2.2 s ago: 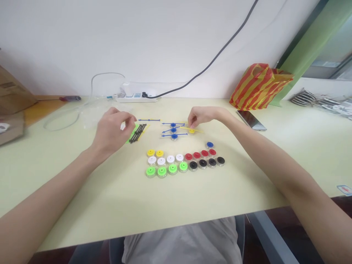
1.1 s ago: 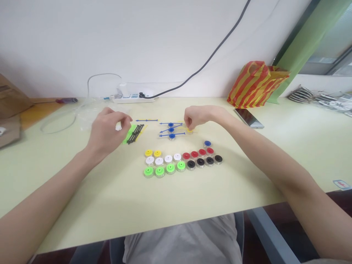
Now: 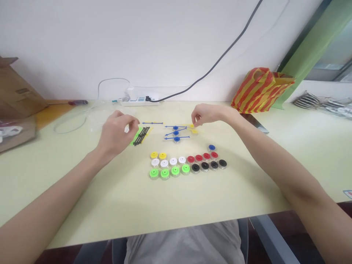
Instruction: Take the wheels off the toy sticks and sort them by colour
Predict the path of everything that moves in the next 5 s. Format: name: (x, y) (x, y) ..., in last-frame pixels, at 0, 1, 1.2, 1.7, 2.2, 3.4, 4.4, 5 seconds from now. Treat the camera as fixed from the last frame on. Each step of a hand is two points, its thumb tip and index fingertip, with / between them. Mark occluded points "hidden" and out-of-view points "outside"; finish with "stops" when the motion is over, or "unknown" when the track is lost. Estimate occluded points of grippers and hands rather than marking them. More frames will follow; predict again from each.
yellow wheel: (163, 155) (163, 155) (163, 155) (163, 155) (161, 156) (196, 137) stops
left hand: (136, 124)/(138, 128) (144, 131)/(151, 129) (138, 128)/(145, 125) (135, 127)/(142, 125) (136, 128)/(141, 124) (138, 129)/(144, 127) (138, 130)/(145, 126) (138, 129)/(145, 132)
right hand: (197, 127)/(197, 127) (166, 147)/(165, 152) (163, 138)/(162, 143) (162, 154)/(165, 155) (164, 155)/(163, 157) (200, 138)/(198, 135) (152, 137)/(152, 139) (153, 130)/(154, 134)

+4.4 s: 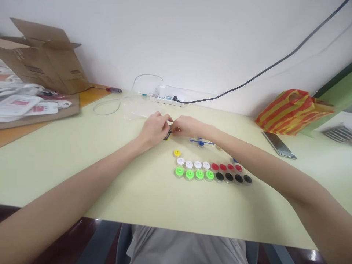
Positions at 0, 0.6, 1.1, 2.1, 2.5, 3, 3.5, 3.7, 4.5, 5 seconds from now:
yellow arrow stick: hidden (173, 131) (174, 129) (213, 129) (217, 131) (220, 133) (220, 138) (219, 138) (217, 140) (216, 140)
left hand: (166, 124)/(172, 122) (167, 124)/(171, 128) (163, 130)/(172, 135) (206, 133)/(205, 127) (213, 130)/(209, 135) (220, 135)/(216, 137) (219, 140)/(216, 139) (217, 140)/(215, 140) (215, 143)/(216, 144) (214, 142)/(216, 145)
right hand: (176, 134)/(175, 136) (180, 128)/(179, 132) (184, 126)/(181, 130) (223, 128)/(223, 130) (223, 131)/(221, 131) (226, 140)/(225, 142) (227, 145)/(229, 147) (226, 144)/(228, 145) (225, 144)/(224, 146) (222, 142)/(220, 143)

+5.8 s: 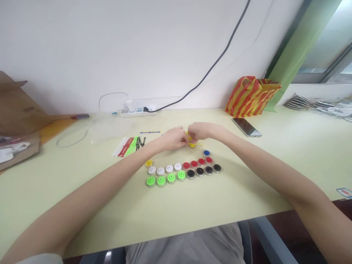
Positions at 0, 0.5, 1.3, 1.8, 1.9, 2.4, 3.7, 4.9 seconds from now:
clear plastic bag: hidden hidden hidden (117, 128) (117, 128) (120, 129) (161, 131) (156, 131)
left hand: (187, 144)/(189, 147) (188, 138)/(185, 143) (151, 140)/(155, 141) (113, 136)/(115, 127) (114, 138)/(115, 131) (111, 126)/(113, 130) (150, 131)/(145, 132) (159, 146)/(149, 114)
right hand: (194, 142)/(194, 141) (194, 145)/(191, 145) (190, 134)/(185, 132) (195, 130)/(191, 129) (196, 129)/(191, 129) (196, 123)/(193, 125) (179, 129)/(174, 112) (169, 128)/(169, 115)

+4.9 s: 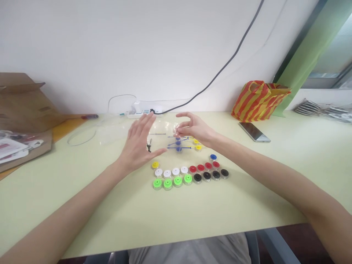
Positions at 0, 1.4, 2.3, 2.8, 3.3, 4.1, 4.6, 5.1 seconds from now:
clear plastic bag: (164, 133) (165, 144) (165, 144) (167, 145) (167, 143) (168, 147) stops
blue arrow stick with wheel: (179, 149) (180, 143) (173, 130) (165, 140) (168, 137) (165, 140) (161, 146) (156, 153)
left hand: (167, 148)/(158, 117) (154, 145)/(163, 127) (164, 150)/(161, 121) (167, 151)/(162, 119) (167, 150)/(160, 119) (169, 154)/(167, 123) (170, 154)/(170, 124) (166, 152)/(169, 123)
right hand: (177, 131)/(177, 117) (189, 144)/(190, 146) (180, 128)/(186, 136) (175, 136)/(178, 141) (181, 131)/(179, 140) (172, 136)/(175, 141) (171, 142)/(174, 148) (170, 140)/(174, 151)

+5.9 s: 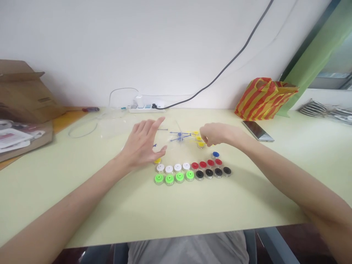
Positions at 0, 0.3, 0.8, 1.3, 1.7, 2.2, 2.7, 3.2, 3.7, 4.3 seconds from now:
clear plastic bag: (169, 140) (169, 140) (169, 140) (169, 140) (166, 135) (168, 138) (169, 141) (171, 144) (172, 146) (172, 147)
blue arrow stick with wheel: (180, 139) (180, 139) (180, 139) (177, 140) (182, 109) (170, 130) (163, 139) (167, 144) (165, 142) (161, 151)
left hand: (164, 145)/(165, 118) (164, 145)/(164, 119) (164, 145)/(166, 120) (164, 146)/(165, 120) (162, 143)/(161, 116) (165, 144)/(164, 117) (168, 146)/(166, 118) (169, 150)/(171, 120) (172, 152)/(172, 121) (169, 153)/(174, 122)
right hand: (214, 145)/(207, 143) (210, 144)/(206, 146) (200, 137)/(197, 138) (187, 138)/(187, 141) (189, 109)/(194, 114) (172, 127)/(183, 137) (176, 132)/(174, 135) (183, 135)/(180, 138) (184, 135)/(179, 141) (168, 148)/(180, 154)

